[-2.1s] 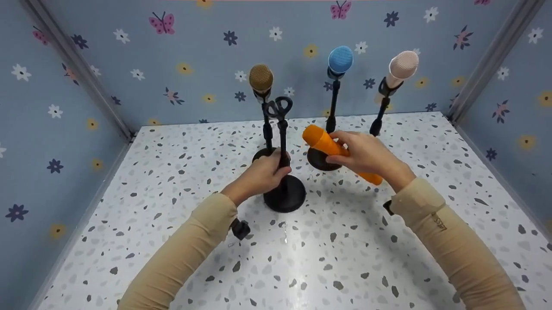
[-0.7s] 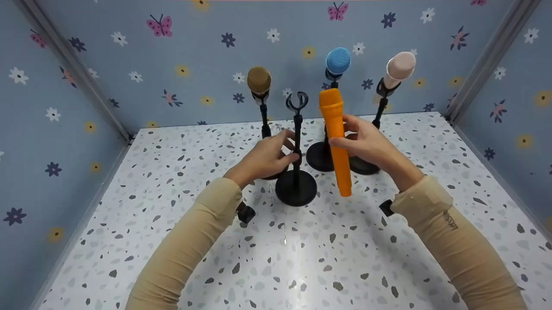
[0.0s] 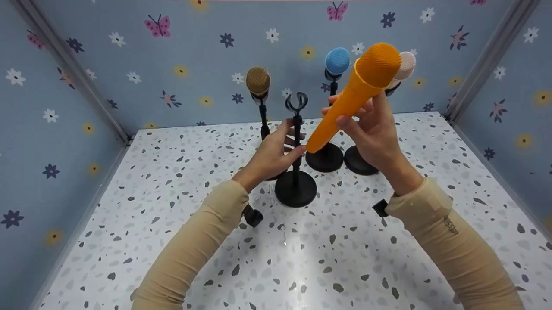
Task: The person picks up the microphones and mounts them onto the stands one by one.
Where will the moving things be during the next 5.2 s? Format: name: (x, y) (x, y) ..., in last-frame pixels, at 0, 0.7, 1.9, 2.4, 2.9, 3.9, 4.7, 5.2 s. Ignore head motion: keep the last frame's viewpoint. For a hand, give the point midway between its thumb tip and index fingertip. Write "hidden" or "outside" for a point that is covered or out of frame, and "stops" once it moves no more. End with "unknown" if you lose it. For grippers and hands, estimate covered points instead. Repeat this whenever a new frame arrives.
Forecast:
orange microphone: (352, 96) (345, 84) (322, 86) (319, 91) (320, 91) (313, 85) stops
right hand: (338, 94) (316, 81) (295, 93) (292, 93) (300, 91) (292, 88) stops

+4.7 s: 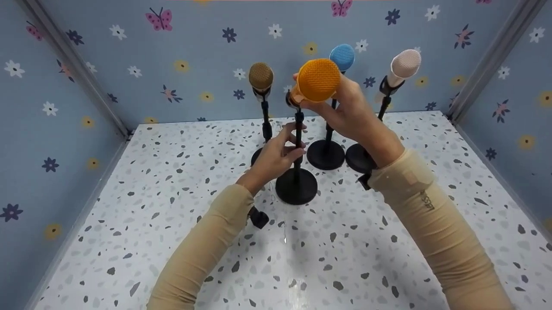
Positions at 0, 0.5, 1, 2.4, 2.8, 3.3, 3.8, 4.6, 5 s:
left hand: (299, 134) (299, 134) (299, 135) (299, 135) (298, 134) (300, 136) (300, 137) (299, 139) (299, 148)
right hand: (295, 86) (295, 85) (293, 88) (291, 91) (291, 91) (310, 119) (305, 170) (298, 182) (299, 182)

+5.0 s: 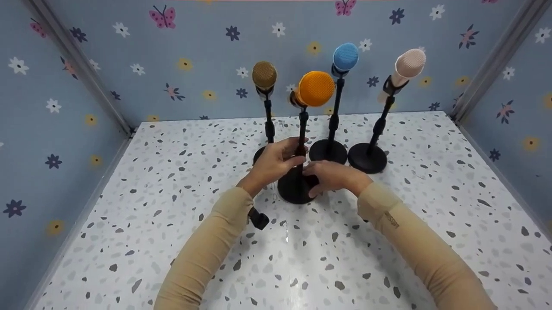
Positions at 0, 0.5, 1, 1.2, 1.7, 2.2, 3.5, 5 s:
orange microphone: (313, 90) (313, 90) (313, 90) (313, 90) (311, 93) (311, 104) (312, 112) (310, 116)

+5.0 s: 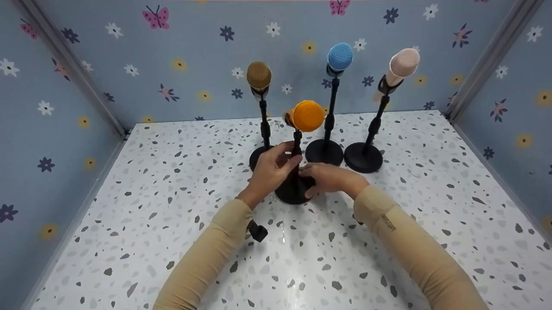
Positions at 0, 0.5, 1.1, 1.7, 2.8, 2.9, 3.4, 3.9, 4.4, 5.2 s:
left hand: (295, 148) (294, 148) (295, 150) (295, 150) (295, 152) (295, 152) (296, 151) (296, 152) (294, 159) (285, 191)

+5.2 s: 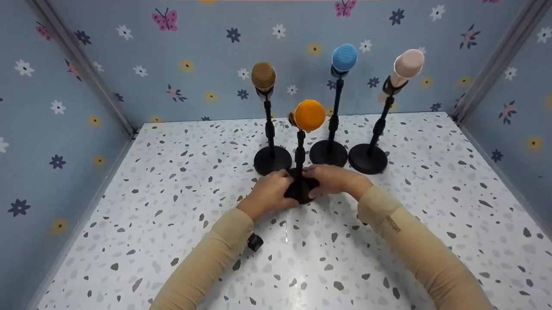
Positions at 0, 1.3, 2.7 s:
orange microphone: (308, 115) (308, 105) (295, 89)
black microphone stand: (299, 164) (300, 154) (293, 139)
left hand: (289, 190) (290, 181) (285, 161)
right hand: (299, 181) (303, 179) (294, 159)

